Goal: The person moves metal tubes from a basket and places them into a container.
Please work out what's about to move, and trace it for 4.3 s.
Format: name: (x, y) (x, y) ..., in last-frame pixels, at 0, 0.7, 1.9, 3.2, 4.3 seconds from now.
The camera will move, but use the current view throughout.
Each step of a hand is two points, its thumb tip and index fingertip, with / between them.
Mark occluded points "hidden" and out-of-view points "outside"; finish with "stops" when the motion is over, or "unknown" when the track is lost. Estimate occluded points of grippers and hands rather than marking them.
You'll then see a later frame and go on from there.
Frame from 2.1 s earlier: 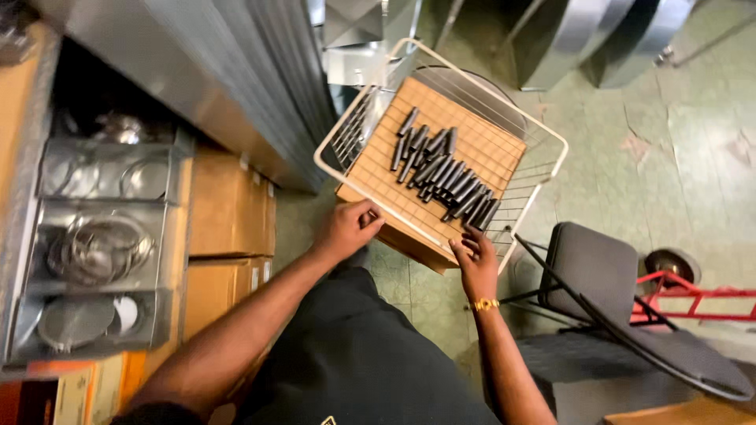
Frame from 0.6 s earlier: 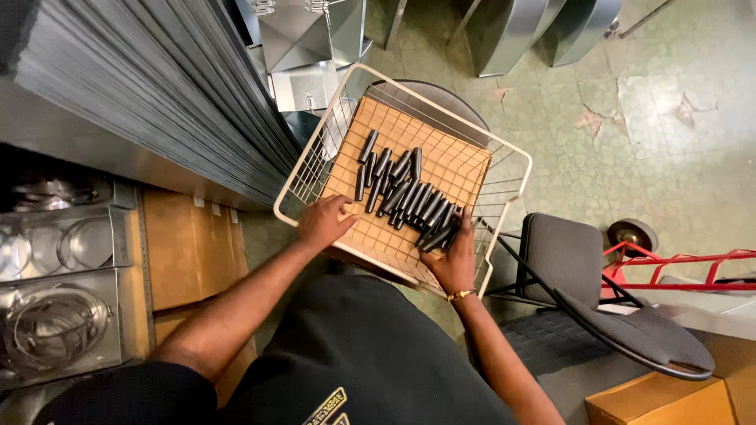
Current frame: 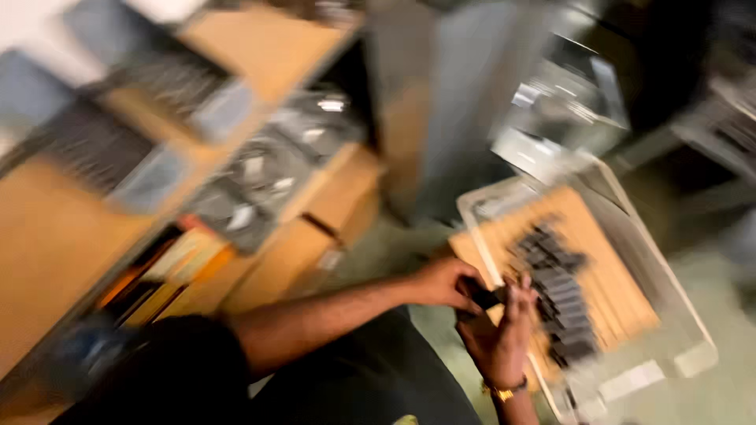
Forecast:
dark metal tube: (482, 295) (132, 49) hidden hidden hidden
left hand: (479, 315)/(487, 292) (139, 67)/(130, 51) (174, 76)/(171, 86) (507, 306)/(511, 300) (516, 259)/(506, 251)
right hand: (462, 318)/(512, 285) (380, 267)/(417, 222) (369, 203)/(411, 163) (548, 351)/(573, 354) (564, 363)/(559, 375)

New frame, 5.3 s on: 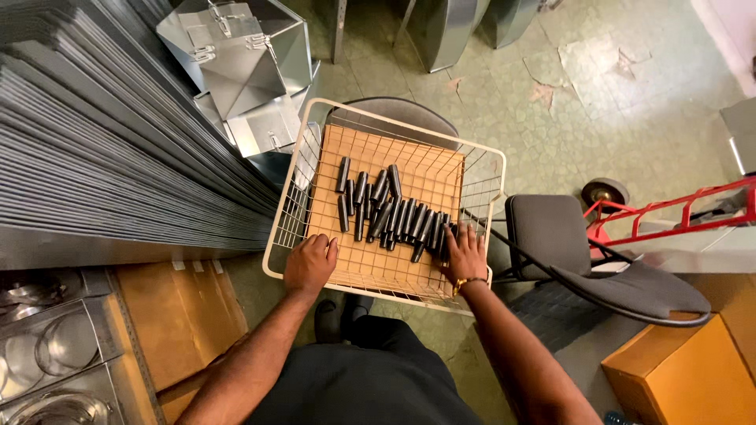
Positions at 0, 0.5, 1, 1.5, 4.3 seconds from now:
dark metal tube: hidden hidden (452, 247) (384, 287) hidden
left hand: (336, 242)/(325, 250) (335, 242)/(326, 250) (334, 241)/(325, 250) (346, 252)/(342, 244) outside
right hand: (440, 271)/(446, 226) (445, 261)/(446, 217) (442, 273)/(452, 208) (358, 313)/(410, 235) unknown

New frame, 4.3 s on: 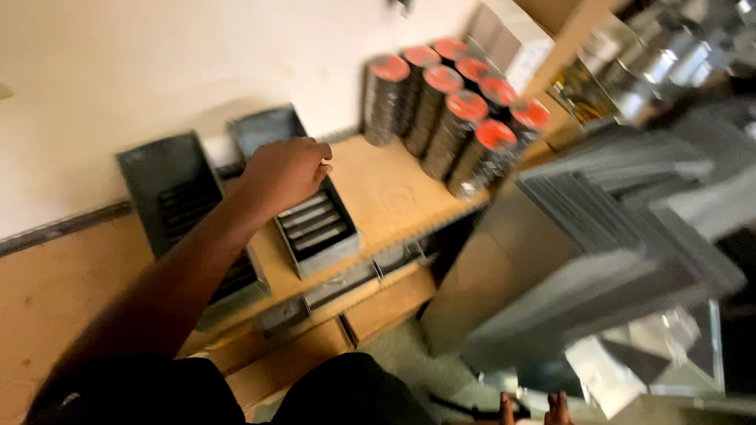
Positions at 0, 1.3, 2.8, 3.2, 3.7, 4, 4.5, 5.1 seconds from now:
dark metal tube: hidden hidden outside outside (293, 321) (194, 245) (247, 268) hidden
left hand: (326, 167)/(326, 162) outside outside outside (288, 334)/(303, 323) (184, 262)/(190, 241) (219, 279)/(227, 280) (217, 280)/(227, 284)

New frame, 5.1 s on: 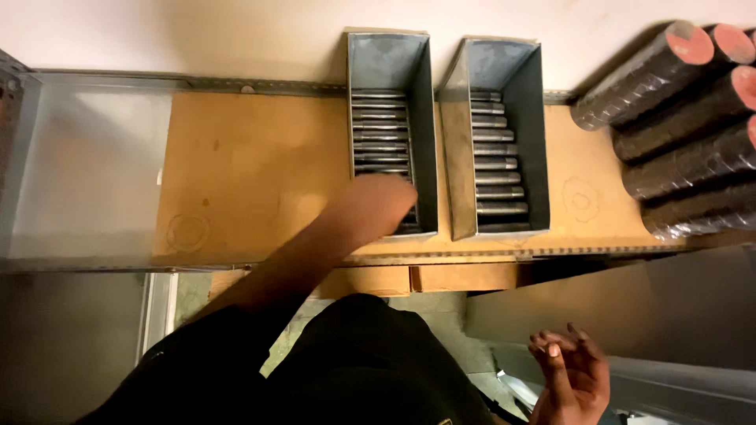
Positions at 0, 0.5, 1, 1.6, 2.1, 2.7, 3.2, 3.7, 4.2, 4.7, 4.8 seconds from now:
dark metal tube: outside outside outside outside outside outside outside outside (492, 277) (397, 175) (401, 179)
left hand: (381, 209)/(388, 217) (485, 255)/(473, 248) outside outside outside outside outside outside (497, 325)/(507, 302) (380, 189)/(376, 185) (381, 193)/(377, 188)
right hand: (551, 348)/(572, 332) (579, 418)/(603, 400) outside outside outside outside outside outside outside/(542, 419) (502, 367)/(529, 344) (502, 357)/(529, 334)

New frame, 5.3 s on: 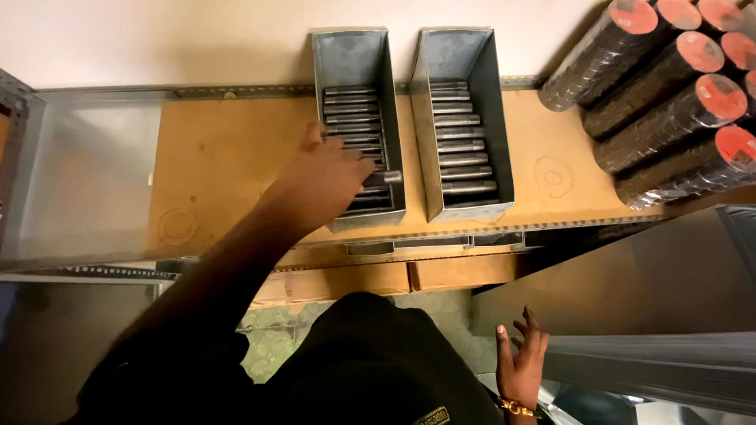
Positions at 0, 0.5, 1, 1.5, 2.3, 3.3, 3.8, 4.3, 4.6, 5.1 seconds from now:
dark metal tube: hidden hidden hidden hidden hidden outside outside (460, 55) (454, 67) hidden
left hand: (353, 183)/(354, 180) (341, 188)/(347, 197) (378, 207)/(396, 215) outside outside outside outside/(582, 423) (447, 73)/(449, 61) (446, 58)/(449, 63) (434, 64)/(443, 59)
right hand: (500, 329)/(526, 307) (503, 358)/(529, 335) (519, 416)/(551, 396) outside outside outside outside (534, 389)/(558, 364) (533, 369)/(554, 350) (528, 389)/(549, 372)

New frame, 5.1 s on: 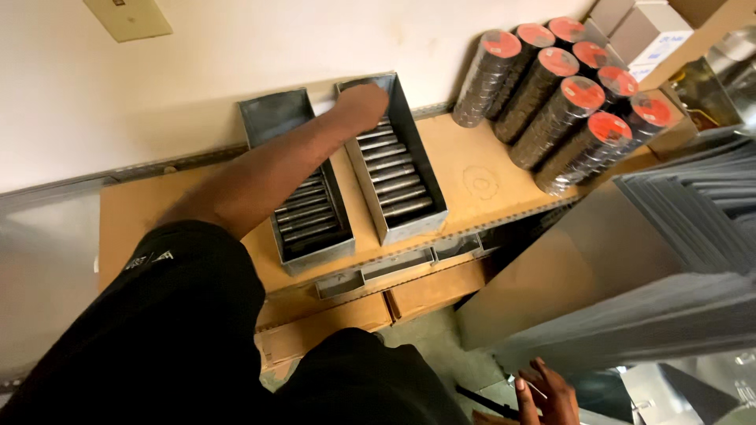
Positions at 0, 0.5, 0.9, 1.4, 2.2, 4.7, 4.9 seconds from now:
left hand: (368, 114)/(375, 109) (523, 373)/(514, 363) outside outside outside (374, 252)/(378, 235) (470, 322)/(475, 307)
right hand: (519, 385)/(534, 364) outside outside outside outside outside outside

